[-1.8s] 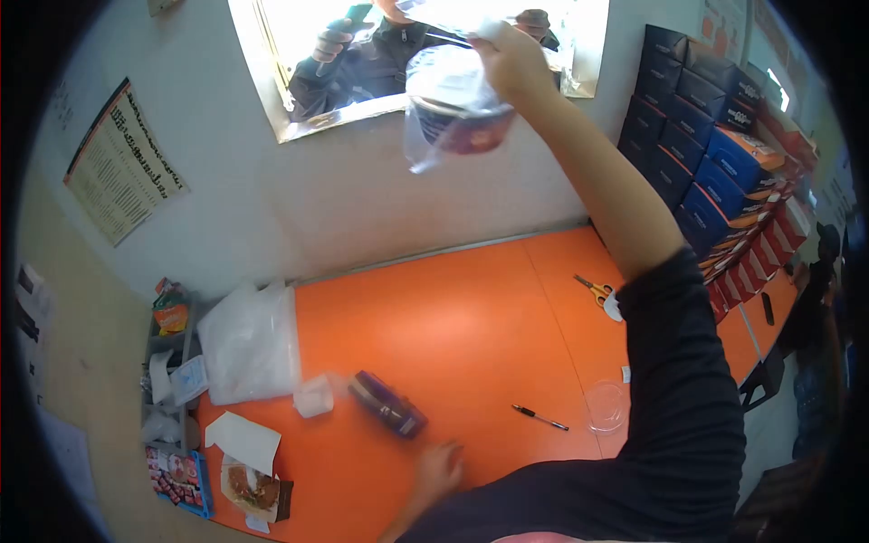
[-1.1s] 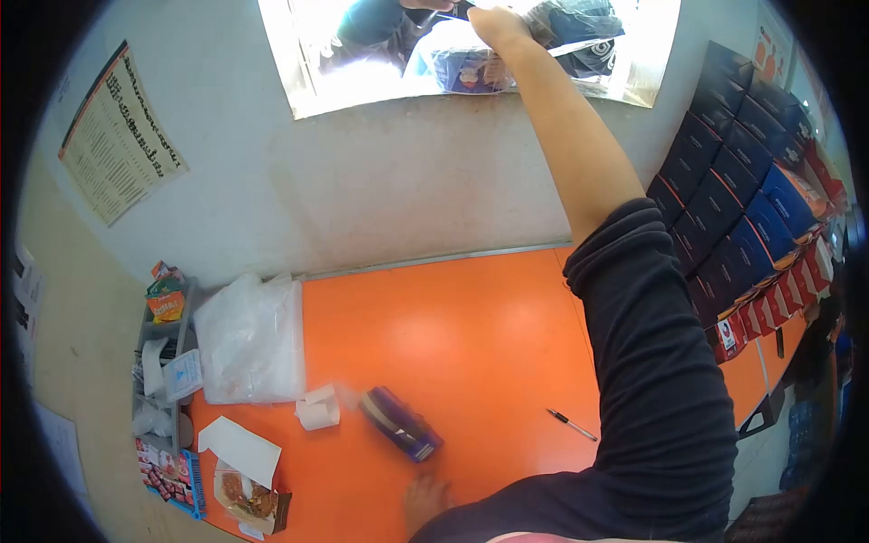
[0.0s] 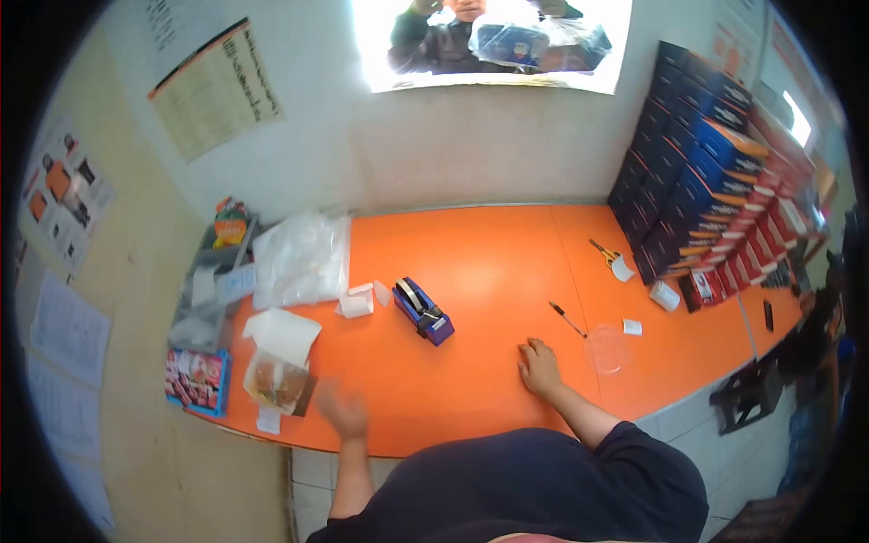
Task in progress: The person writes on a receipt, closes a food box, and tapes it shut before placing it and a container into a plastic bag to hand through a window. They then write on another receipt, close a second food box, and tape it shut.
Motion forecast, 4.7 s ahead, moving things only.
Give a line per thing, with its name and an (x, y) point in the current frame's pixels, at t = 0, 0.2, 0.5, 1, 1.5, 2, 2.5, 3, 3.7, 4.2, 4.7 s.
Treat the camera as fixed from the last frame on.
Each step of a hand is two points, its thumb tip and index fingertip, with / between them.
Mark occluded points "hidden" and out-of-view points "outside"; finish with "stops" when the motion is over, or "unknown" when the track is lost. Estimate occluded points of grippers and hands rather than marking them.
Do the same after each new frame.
round food bowl in a clear bag: (511, 43) (511, 43) (511, 43) (511, 43) (511, 43) (511, 43) (517, 286) (516, 271) (526, 370) (412, 385) (391, 369)
dark and orange food box in a clear bag: (576, 49) (576, 49) (576, 49) (576, 49) (576, 49) (576, 49) (483, 253) (469, 264) (444, 373) (379, 380) (370, 373)
left hand: (350, 392)/(335, 379) (261, 403)/(252, 398) (255, 399)/(258, 393) (299, 367)/(278, 356) (398, 340)/(384, 324) (402, 351)/(391, 332) (484, 268)/(484, 246) (494, 252)/(497, 238) (421, 325)/(428, 324) (392, 380)/(389, 353) (217, 322)/(219, 314)
right hand: (521, 365)/(524, 346) (513, 375)/(520, 355) (521, 369)/(529, 352) (547, 318)/(551, 305) (544, 286)/(549, 276) (547, 291)/(563, 273) (529, 284)/(538, 271) (515, 275)/(518, 267) (535, 358)/(528, 347) (416, 380)/(413, 360) (431, 384)/(441, 341)

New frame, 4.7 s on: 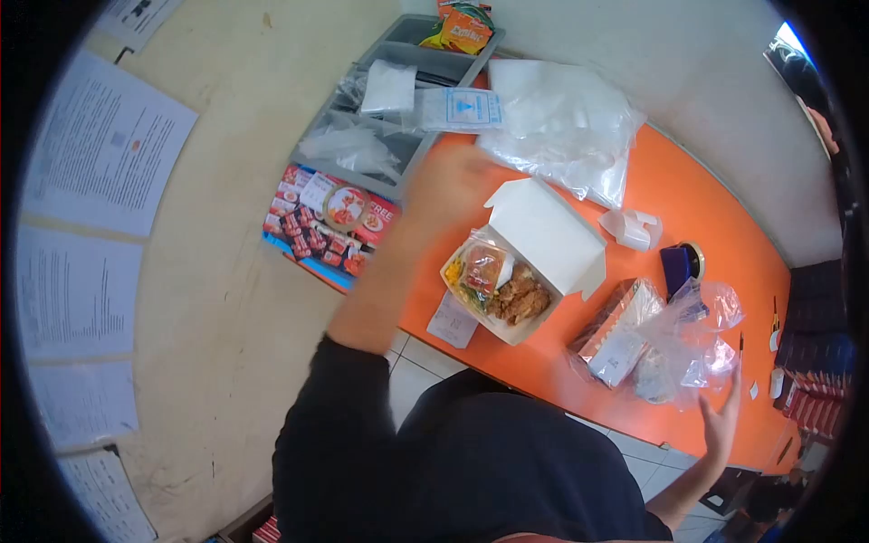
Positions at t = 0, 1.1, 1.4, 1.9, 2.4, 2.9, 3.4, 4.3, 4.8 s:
large clear plastic bag: hidden (586, 119) (615, 118) (613, 103) (606, 105) (575, 107) (480, 67) (540, 525) (499, 521)
left hand: (487, 183)/(491, 167) (571, 140)/(575, 128) (597, 93)/(592, 103) (607, 46)/(608, 50) (574, 96)/(587, 66) (552, 146)/(557, 139) outside outside outside
right hand: (705, 398)/(733, 365) (703, 455)/(722, 439) (700, 454)/(715, 439) (686, 357)/(698, 330) (606, 263)/(608, 238) (583, 151)/(584, 126) (614, 136)/(614, 112) (585, 493)/(593, 486) (557, 484)/(543, 479)

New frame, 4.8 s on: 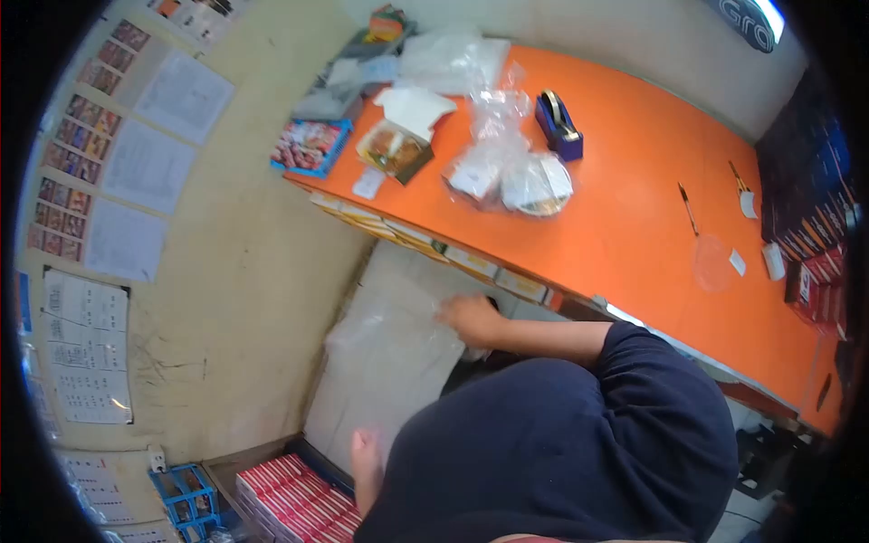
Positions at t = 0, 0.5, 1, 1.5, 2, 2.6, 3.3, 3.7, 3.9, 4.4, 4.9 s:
round food bowl in a clear bag: (536, 183) (536, 183) (536, 183) (531, 190) (655, 128) (635, 255) (659, 247) (665, 248) (668, 248) (675, 249) (675, 249)
dark and orange food box in a clear bag: (478, 171) (478, 171) (478, 171) (478, 171) (478, 171) (478, 171) (478, 171) (483, 167) (493, 148) (599, 234) (622, 245)
large clear plastic bag: (387, 356) (500, 303) (610, 293) (618, 267) (625, 245) (644, 218) (620, 243) (580, 248) (592, 247) (628, 246) (632, 249)
left hand: (378, 436)/(376, 435) (408, 379)/(401, 377) (502, 250)/(505, 260) (557, 244)/(551, 258) (559, 194)/(573, 202) (603, 222)/(605, 192) (594, 259)/(602, 230) (582, 295)/(589, 286) (576, 281)/(587, 280) (581, 289)/(587, 271) (574, 247)/(568, 235)
right hand: (456, 327)/(443, 322) (615, 277)/(614, 264) (709, 310)/(710, 295) (532, 170)/(541, 156) (646, 84)/(634, 76) (644, 218)/(635, 214) (667, 232)/(649, 215) (479, 145)/(481, 133) (496, 121)/(495, 119) (601, 209)/(588, 201) (627, 261)/(606, 218)

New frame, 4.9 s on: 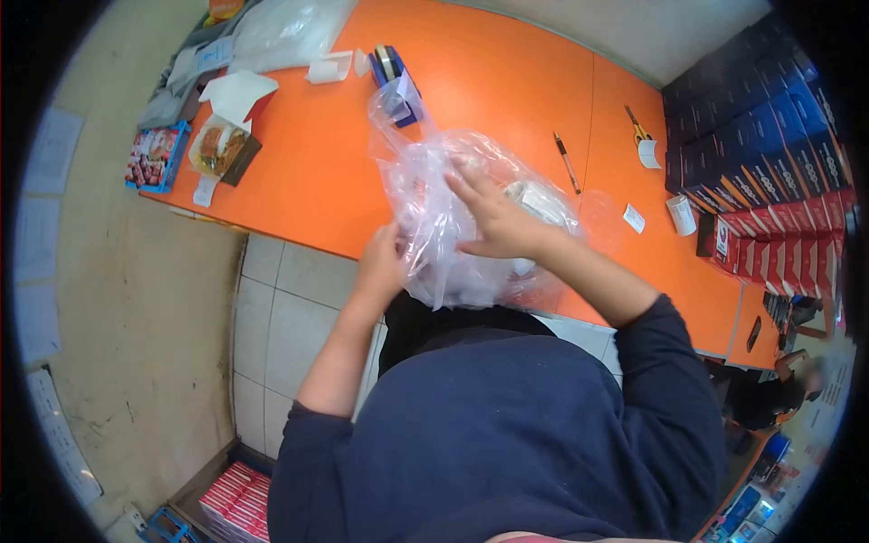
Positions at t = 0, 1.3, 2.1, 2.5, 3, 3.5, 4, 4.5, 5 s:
dark and orange food box in a clear bag: (455, 238) (528, 163) stops
large clear plastic bag: (482, 228) (492, 240) (507, 212) (515, 221) (518, 227) (492, 228) (514, 234) (516, 234) (524, 229)
left hand: (405, 237)/(399, 222) (340, 249)/(335, 179) (492, 159)/(512, 189) (515, 194)/(500, 135) (523, 170)/(527, 129) (421, 137)/(415, 140) (534, 159)/(529, 107) (552, 184)/(567, 125) (588, 202)/(611, 136)
right hand: (472, 248)/(436, 202) (590, 338)/(646, 244) (500, 192)/(501, 159) (574, 164)/(557, 148) (514, 216)/(515, 200) (571, 270)/(575, 255) (597, 207)/(577, 186) (571, 233)/(585, 182) (493, 230)/(499, 190)

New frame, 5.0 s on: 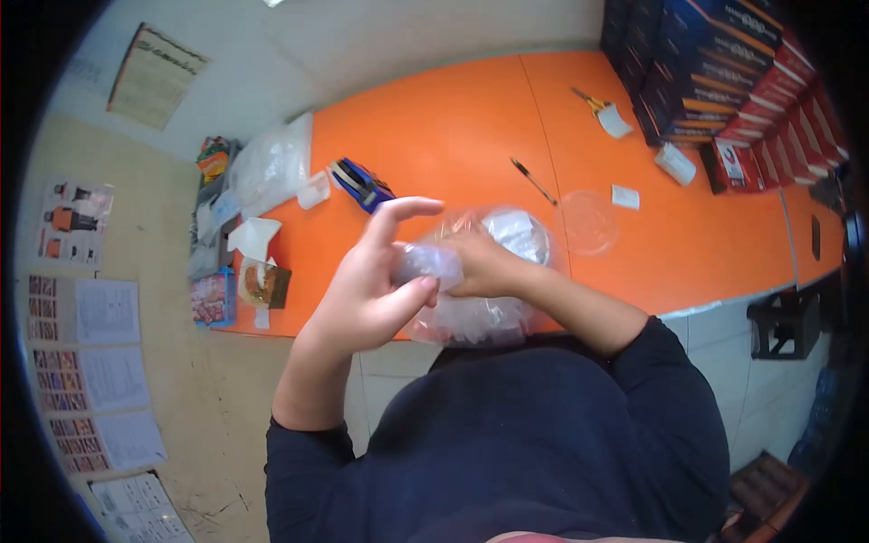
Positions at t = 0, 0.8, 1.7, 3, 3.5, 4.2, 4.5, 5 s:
round food bowl in a clear bag: (515, 239) (408, 70) hidden hidden hidden hidden hidden hidden
dark and orange food box in a clear bag: (451, 292) (277, 107) hidden hidden hidden hidden hidden hidden
large clear plastic bag: (475, 278) (383, 72) outside hidden hidden hidden hidden hidden
red food box with fried chicken: (263, 278) (263, 278) (263, 278) (402, 278) (450, 231) stops
white printed receipt: (261, 318) (261, 318) (261, 318) (407, 339) (417, 298) (417, 289) stops
black and clear pen: (534, 181) (534, 181) (534, 181) (471, 277) (530, 229) (449, 318) stops
clear packet of red sauce: hidden hidden (232, 292) (378, 287) (433, 237) stops
left hand: (415, 275)/(421, 205) (207, 224)/(213, 196) (299, 391)/(299, 386) (383, 315)/(374, 307) (409, 304)/(405, 286) (421, 320)/(407, 282) stops
right hand: (444, 292)/(438, 257) outside (496, 144)/(501, 122) (463, 285)/(464, 272) (504, 236)/(515, 229) (419, 305)/(427, 304) stops

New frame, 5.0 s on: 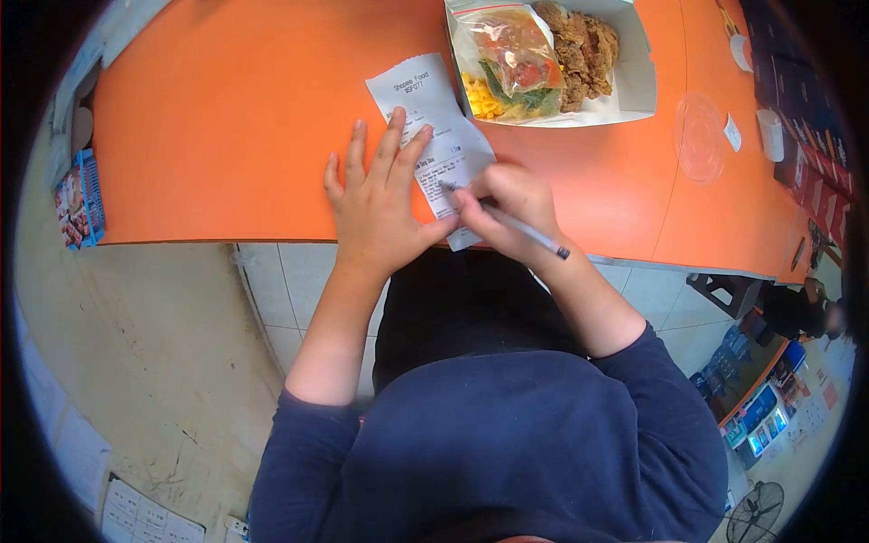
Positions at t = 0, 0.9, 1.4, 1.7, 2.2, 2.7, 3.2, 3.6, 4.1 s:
red food box with fried chicken: (547, 60) (547, 60) (556, 73) (561, 72) (581, 119) (636, 126) (623, 126) (621, 133) (612, 130)
black and clear pen: (506, 220) (406, 150) stops
clear packet of red sauce: (513, 54) (513, 54) (529, 70) (530, 69) (558, 111) (587, 101) (577, 93) hidden hidden
left hand: (448, 211)/(426, 133) (444, 203)/(396, 117) (459, 218)/(414, 132) (462, 221)/(414, 124) (510, 183)/(488, 80) (591, 141)/(583, 130) outside (481, 95)/(485, 90) (520, 64)/(499, 71)
right hand: (458, 203)/(481, 204) (520, 173)/(513, 145) (641, 69)/(642, 73) (650, 69)/(646, 74) (658, 151)/(652, 149) (688, 151)/(680, 135) (715, 84)/(717, 77) (693, 146)/(672, 135) (670, 158)/(666, 129)

